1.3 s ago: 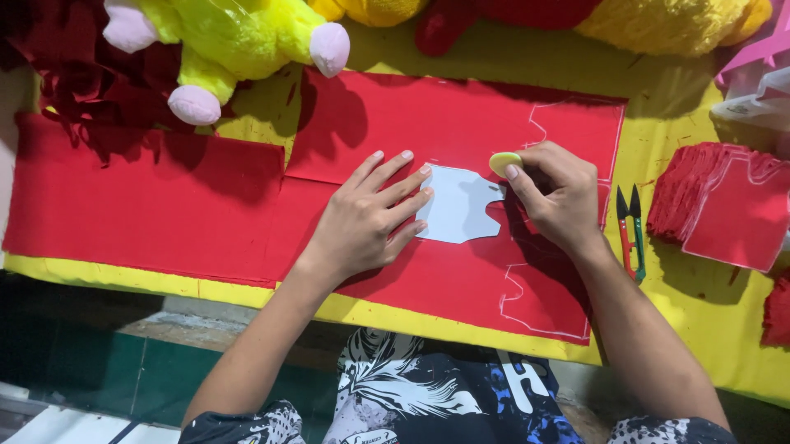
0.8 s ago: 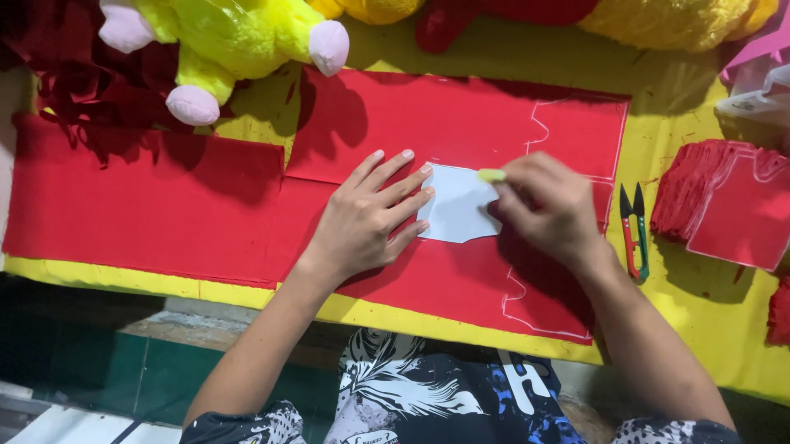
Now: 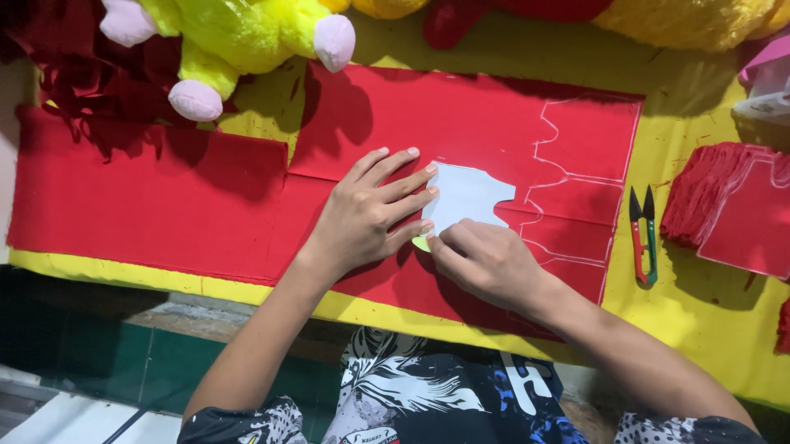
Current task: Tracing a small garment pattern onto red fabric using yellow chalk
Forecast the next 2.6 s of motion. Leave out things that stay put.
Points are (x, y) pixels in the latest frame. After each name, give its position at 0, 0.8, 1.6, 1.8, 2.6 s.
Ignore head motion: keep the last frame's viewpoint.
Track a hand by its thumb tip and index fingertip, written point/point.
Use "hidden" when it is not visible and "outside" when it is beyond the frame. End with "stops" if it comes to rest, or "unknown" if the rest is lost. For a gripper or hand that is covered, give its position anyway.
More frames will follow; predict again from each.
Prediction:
yellow tailor's chalk: (422, 243) (460, 237) (494, 256) stops
white garment pattern template: (465, 200) (466, 205) (457, 288) stops
left hand: (434, 222)/(438, 194) (436, 227)/(437, 198) (425, 308)/(433, 278) (425, 307)/(432, 277) (422, 301)/(430, 272)
right hand: (436, 253)/(437, 247) (464, 246)/(461, 238) (502, 260)/(497, 260) (503, 260)/(498, 262) (497, 267)/(499, 253)

